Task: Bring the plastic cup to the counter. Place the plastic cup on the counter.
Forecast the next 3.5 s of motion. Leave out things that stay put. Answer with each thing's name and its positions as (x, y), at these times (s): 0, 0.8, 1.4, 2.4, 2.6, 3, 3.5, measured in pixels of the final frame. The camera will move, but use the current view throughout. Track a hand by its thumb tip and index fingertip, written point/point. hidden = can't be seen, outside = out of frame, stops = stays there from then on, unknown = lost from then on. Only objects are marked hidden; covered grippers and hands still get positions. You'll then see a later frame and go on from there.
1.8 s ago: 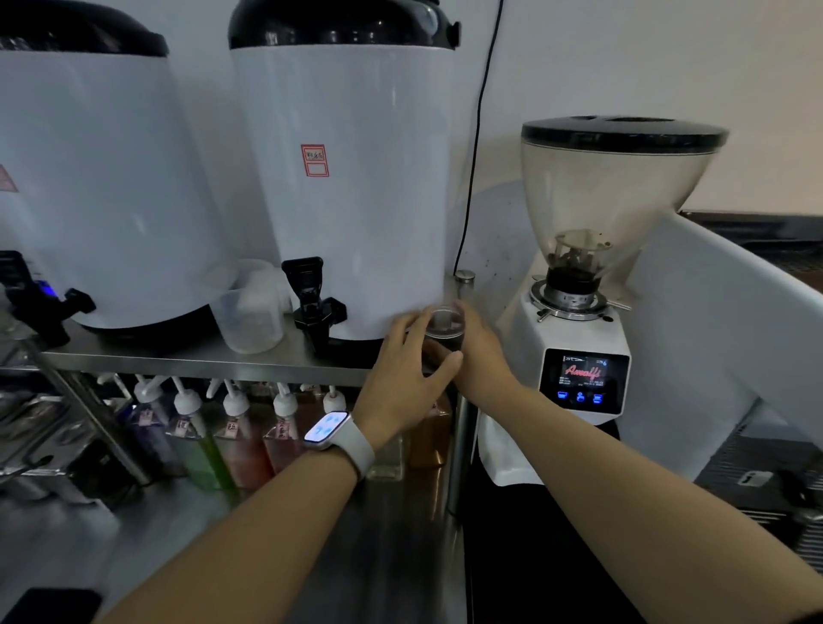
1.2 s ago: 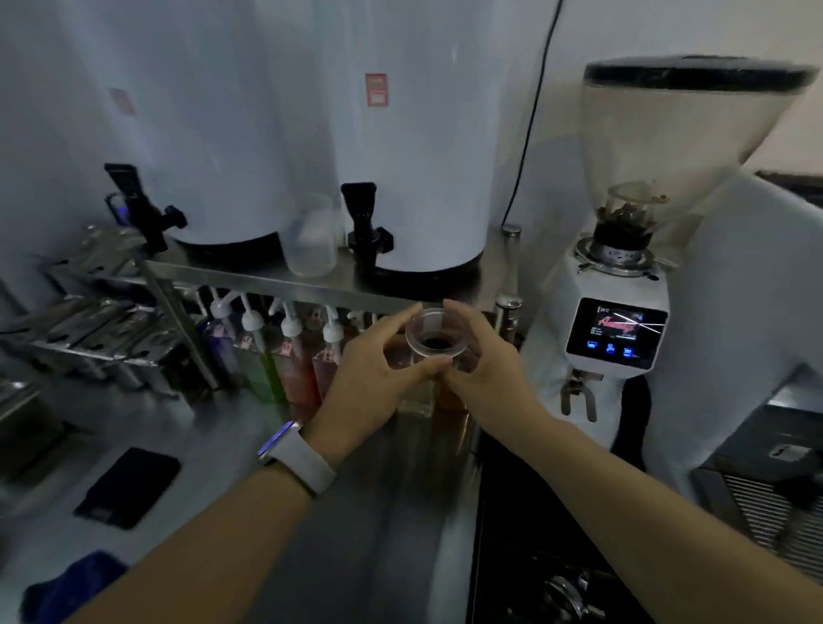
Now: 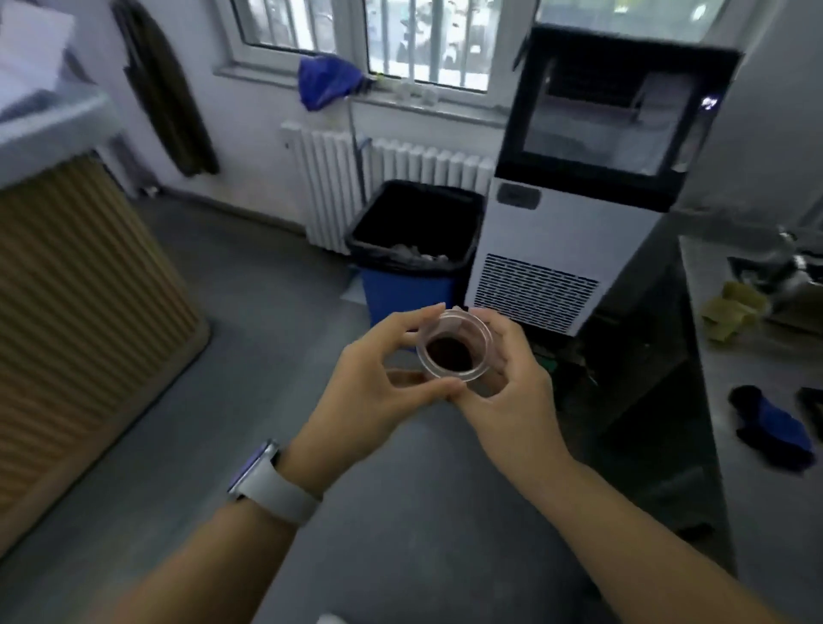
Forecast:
clear plastic cup: (454, 347) (86, 260) outside outside outside outside outside
left hand: (455, 379)/(439, 306) (100, 274)/(56, 245) outside outside outside outside outside
right hand: (432, 383)/(465, 317) (80, 285)/(72, 236) outside outside outside outside outside

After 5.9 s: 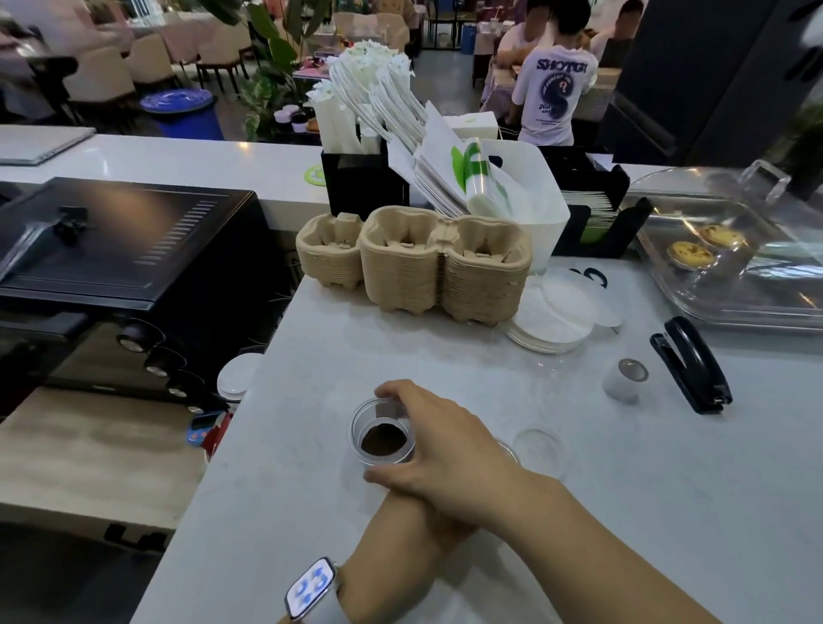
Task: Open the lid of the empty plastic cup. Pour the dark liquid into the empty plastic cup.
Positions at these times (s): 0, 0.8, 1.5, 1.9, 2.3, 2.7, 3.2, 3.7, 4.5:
clear plastic cup: (383, 435) (551, 440) (537, 432) (532, 431) (521, 428) (512, 425) (508, 427) (506, 423) (504, 417)
small clear jar: (503, 458) (470, 454) (474, 452) (471, 451) (466, 451) (456, 451) (454, 456) (453, 456) (457, 450)
left hand: (446, 535)/(447, 540) (486, 481)/(471, 420) (488, 477)/(475, 413) (487, 477)/(474, 413) (484, 475)/(473, 412) (483, 474)/(474, 410) (488, 473)/(475, 412) (486, 472)/(475, 418) (478, 468)/(469, 413)
right hand: (362, 471)/(372, 384) (528, 485)/(553, 403) (522, 470)/(503, 386) (516, 466)/(498, 400) (505, 462)/(483, 396) (498, 460)/(482, 390) (496, 461)/(477, 392) (497, 456)/(483, 392) (488, 449)/(476, 359)

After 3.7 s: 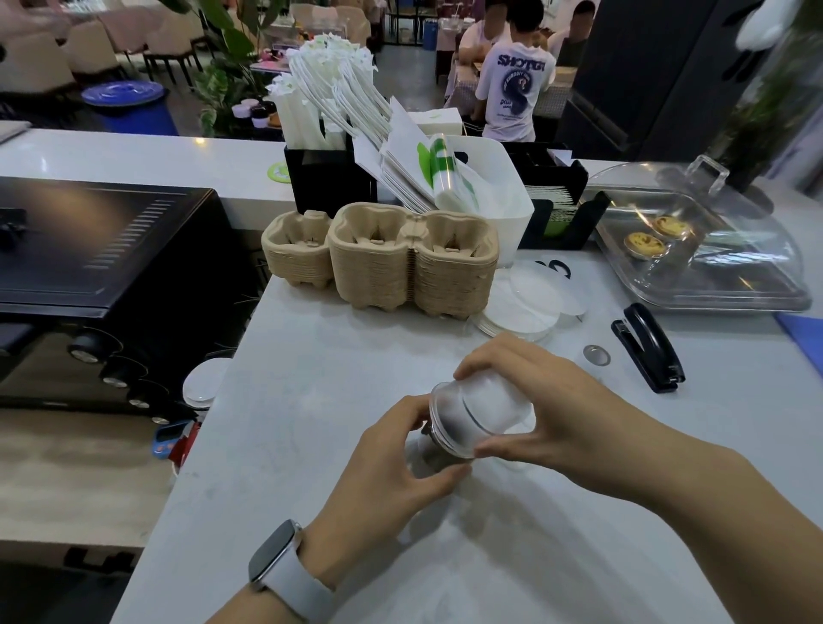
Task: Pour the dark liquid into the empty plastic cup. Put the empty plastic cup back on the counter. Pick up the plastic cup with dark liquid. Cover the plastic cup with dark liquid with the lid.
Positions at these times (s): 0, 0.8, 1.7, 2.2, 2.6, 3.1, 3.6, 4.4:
clear plastic cup: (480, 412) (478, 406) (609, 426) stops
small clear jar: (431, 448) (434, 442) (422, 424) (402, 420) (416, 423) (426, 430) (449, 457) (453, 448)
round translucent lid: (513, 441) (513, 441) (513, 441) (513, 441) (509, 431) (503, 416) (460, 420) (459, 437)
left hand: (463, 461)/(450, 409) (455, 458)/(444, 405) (438, 452)/(418, 397) (422, 448)/(397, 397) (432, 455)/(410, 400) (444, 458)/(423, 405) (464, 480)/(447, 419) (452, 476)/(437, 397)
right hand: (473, 445)/(457, 383) (464, 438)/(449, 352) (585, 465)/(612, 380) (579, 455)/(610, 374) (489, 446)/(482, 388) (478, 414)/(484, 395) (448, 440)/(476, 375) (453, 466)/(443, 403)

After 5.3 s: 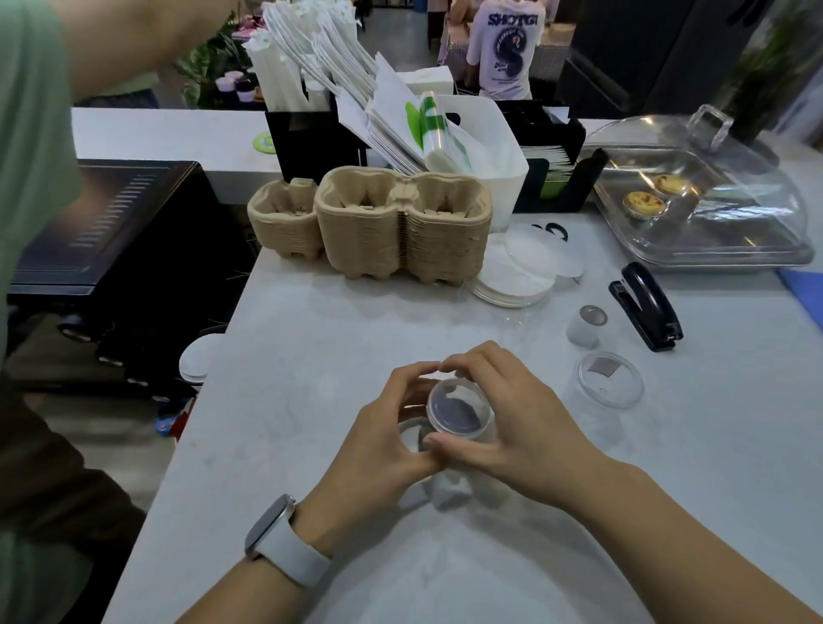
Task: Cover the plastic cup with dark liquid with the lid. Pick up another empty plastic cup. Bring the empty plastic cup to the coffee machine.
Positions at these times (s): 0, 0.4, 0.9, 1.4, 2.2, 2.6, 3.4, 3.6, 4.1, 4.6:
clear plastic cup: (606, 385) (606, 385) (606, 385) (606, 385) (624, 395) (803, 554) hidden hidden hidden hidden
small clear jar: (454, 418) (451, 413) (435, 406) (400, 397) (400, 397) (400, 397) hidden hidden hidden hidden
round translucent lid: (459, 407) (454, 401) (436, 395) (399, 386) (399, 386) (399, 386) hidden hidden hidden hidden
left hand: (448, 446)/(439, 368) (444, 441)/(435, 360) (441, 437)/(424, 359) (441, 412)/(409, 333) (617, 409)/(597, 365) (785, 585)/(777, 469) unknown
right hand: (429, 434)/(435, 368) (429, 428)/(436, 352) (420, 422)/(436, 372) (556, 416)/(570, 349) (618, 420)/(622, 366) (768, 577)/(816, 509) unknown

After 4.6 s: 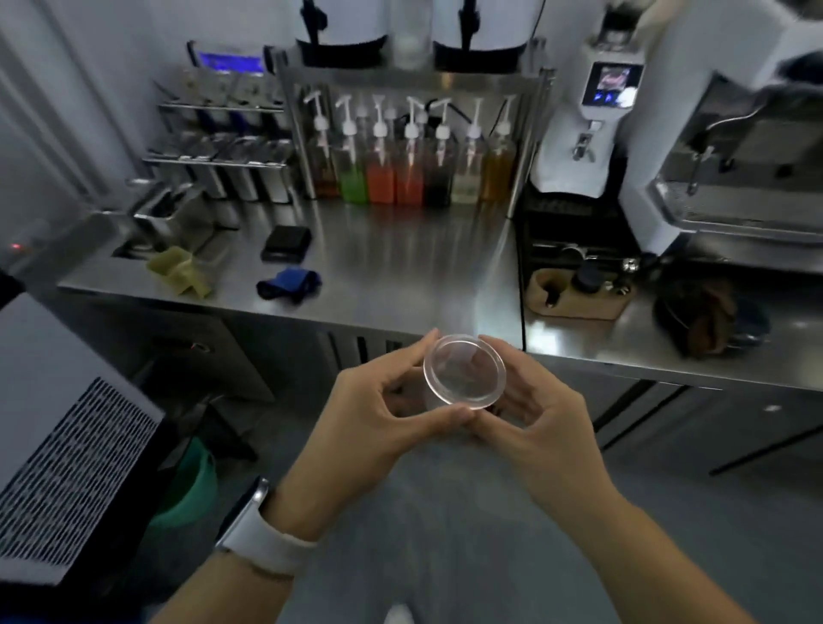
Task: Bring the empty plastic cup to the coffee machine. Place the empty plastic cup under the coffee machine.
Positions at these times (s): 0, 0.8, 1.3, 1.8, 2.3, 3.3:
clear plastic cup: (463, 374) (519, 133) (521, 77) (528, 31) (525, 28) (524, 44)
left hand: (470, 417)/(437, 328) (526, 138)/(511, 110) (520, 92)/(516, 64) (526, 45)/(523, 23) (525, 36)/(518, 19) (525, 45)/(517, 27)
right hand: (450, 418)/(470, 343) (514, 152)/(519, 128) (516, 86)/(525, 70) (528, 33)/(537, 12) (526, 34)/(533, 13) (518, 60)/(527, 34)

